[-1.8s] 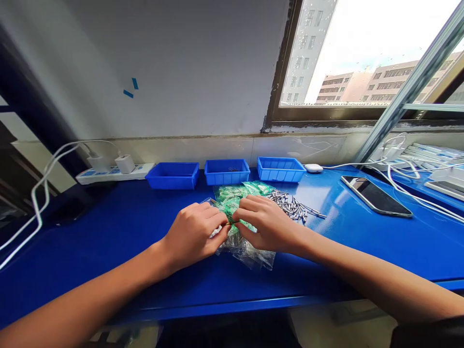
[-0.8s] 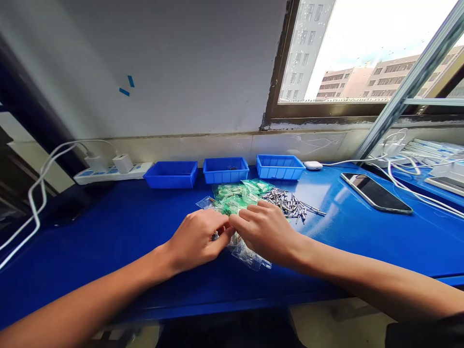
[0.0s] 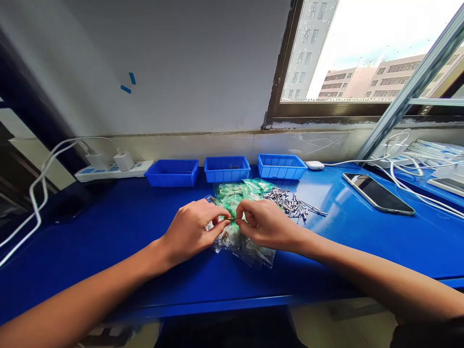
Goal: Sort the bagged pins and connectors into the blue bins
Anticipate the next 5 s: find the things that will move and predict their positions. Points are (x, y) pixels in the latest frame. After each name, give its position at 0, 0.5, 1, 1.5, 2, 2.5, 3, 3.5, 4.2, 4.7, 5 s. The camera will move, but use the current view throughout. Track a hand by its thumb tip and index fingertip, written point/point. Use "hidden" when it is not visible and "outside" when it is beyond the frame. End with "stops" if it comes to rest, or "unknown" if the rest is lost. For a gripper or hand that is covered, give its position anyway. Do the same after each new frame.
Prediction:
small metal pin: hidden hidden hidden hidden hidden hidden hidden (252, 214) (241, 210) (240, 235) (239, 224)
left hand: (225, 221)/(230, 220) (225, 222)/(225, 223) (225, 225)/(225, 221) (226, 226)/(223, 230) (226, 227)/(223, 232) (226, 227)/(223, 232) (227, 230)/(225, 233) (234, 228)/(233, 224) (235, 229)/(236, 213) (242, 240)/(241, 246) (234, 224)/(236, 231)
right hand: (243, 222)/(241, 223) (241, 224)/(240, 225) (286, 159)/(290, 153) (296, 202)/(291, 206) (281, 198)/(279, 204) (283, 202)/(278, 205) (290, 206)/(285, 208) (258, 214)/(259, 215) (251, 212)/(244, 215) (246, 235)/(241, 239) (249, 224)/(244, 231)

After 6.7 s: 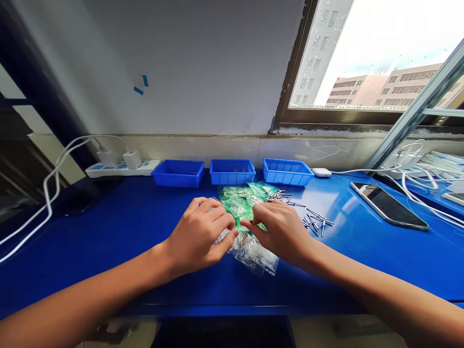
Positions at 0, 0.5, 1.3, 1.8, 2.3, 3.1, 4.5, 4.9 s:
left hand: (236, 231)/(230, 233) (237, 229)/(229, 235) (236, 231)/(236, 223) (241, 236)/(236, 229) (232, 225)/(231, 228) (238, 234)/(233, 235) (233, 226)/(232, 227) (235, 229)/(231, 231)
right hand: (243, 220)/(258, 229) (240, 231)/(248, 242) (244, 223)/(247, 230) (240, 225)/(253, 235) (241, 227)/(241, 231) (247, 227)/(250, 235) (242, 228)/(248, 235) (245, 230)/(244, 235)

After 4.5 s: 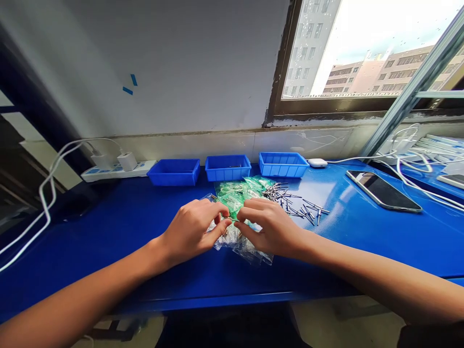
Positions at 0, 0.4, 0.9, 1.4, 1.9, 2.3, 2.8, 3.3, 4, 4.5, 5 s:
small metal pin: (233, 221) (234, 223) (234, 222) (235, 224) (248, 191) (294, 158) hidden hidden hidden hidden hidden
small clear bag of brass pins: hidden hidden hidden hidden hidden hidden hidden hidden (205, 197) (207, 191) (184, 167)
left hand: (228, 221)/(227, 222) (230, 224)/(227, 226) (228, 223)/(229, 225) (229, 225)/(230, 228) (232, 228)/(230, 228) (231, 231)/(230, 231) (231, 234)/(231, 233) (201, 197)/(196, 196) (205, 199)/(203, 194) (205, 196)/(206, 198) (180, 172)/(183, 167)
right hand: (237, 222)/(244, 229) (241, 224)/(240, 229) (240, 222)/(242, 229) (240, 220)/(245, 228) (247, 192)/(253, 196) (295, 151)/(302, 154) (257, 187)/(258, 180) (259, 193)/(250, 188) (253, 198)/(245, 192) (240, 195)/(237, 190) (235, 218)/(234, 223)

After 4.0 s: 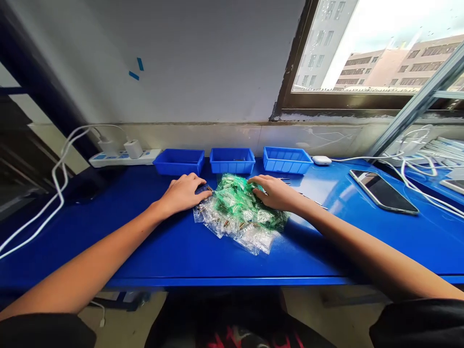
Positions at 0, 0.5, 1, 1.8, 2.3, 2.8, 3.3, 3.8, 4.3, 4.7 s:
small clear bag of brass pins: (208, 189) (211, 183) (190, 158) hidden hidden hidden hidden hidden hidden hidden
small clear bag of brass pins: hidden hidden hidden hidden hidden hidden hidden (209, 203) (209, 167) (238, 202)
left hand: (208, 190)/(206, 185) (209, 188)/(210, 189) (186, 163)/(188, 158) unknown
right hand: (255, 191)/(247, 186) (243, 189)/(240, 183) (239, 210)/(237, 215) (242, 201)/(240, 206) (242, 203)/(241, 208) (242, 204)/(239, 208) (240, 213)/(237, 210) (240, 217)/(235, 210) (239, 213)/(233, 207) (239, 202)/(245, 219)

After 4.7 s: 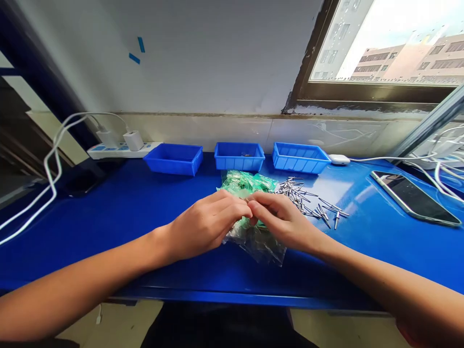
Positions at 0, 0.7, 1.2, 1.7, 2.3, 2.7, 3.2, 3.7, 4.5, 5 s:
small clear bag of gold connectors: hidden hidden (213, 206) (231, 206) (193, 258) (188, 280) (257, 130) hidden hidden hidden
small clear bag with long brass pins: hidden hidden hidden hidden hidden hidden hidden (210, 195) (221, 188) (243, 202)
left hand: (239, 222)/(255, 226) (216, 204)/(213, 209) (214, 206)/(209, 212) (228, 205)/(226, 211) (226, 201)/(227, 203) (213, 195)/(210, 196) (212, 217)/(210, 209) (209, 199)/(207, 194) (218, 187)/(222, 171) (240, 210)/(239, 201)
right hand: (248, 205)/(254, 225) (254, 185)/(251, 180) (240, 215)/(239, 211) (241, 199)/(243, 217) (224, 227)/(223, 220) (195, 323)/(201, 302) (258, 138)/(257, 141) (252, 211)/(247, 207) (244, 223)/(238, 215) (249, 209)/(252, 217)

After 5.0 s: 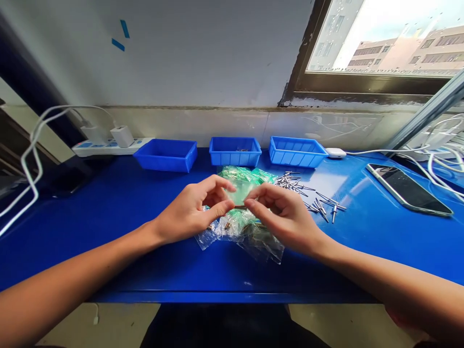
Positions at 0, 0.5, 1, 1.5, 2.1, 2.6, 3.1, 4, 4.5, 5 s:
left hand: (235, 205)/(234, 196) (232, 202)/(227, 208) (233, 208)/(231, 213) stops
right hand: (244, 204)/(247, 212) (249, 199)/(247, 200) (251, 206)/(252, 212) (250, 204)/(250, 211) (247, 201)/(251, 213) (248, 200)/(252, 211) (245, 201)/(248, 212) (245, 205)/(247, 214) (244, 206)/(248, 214) (243, 204)/(243, 208)

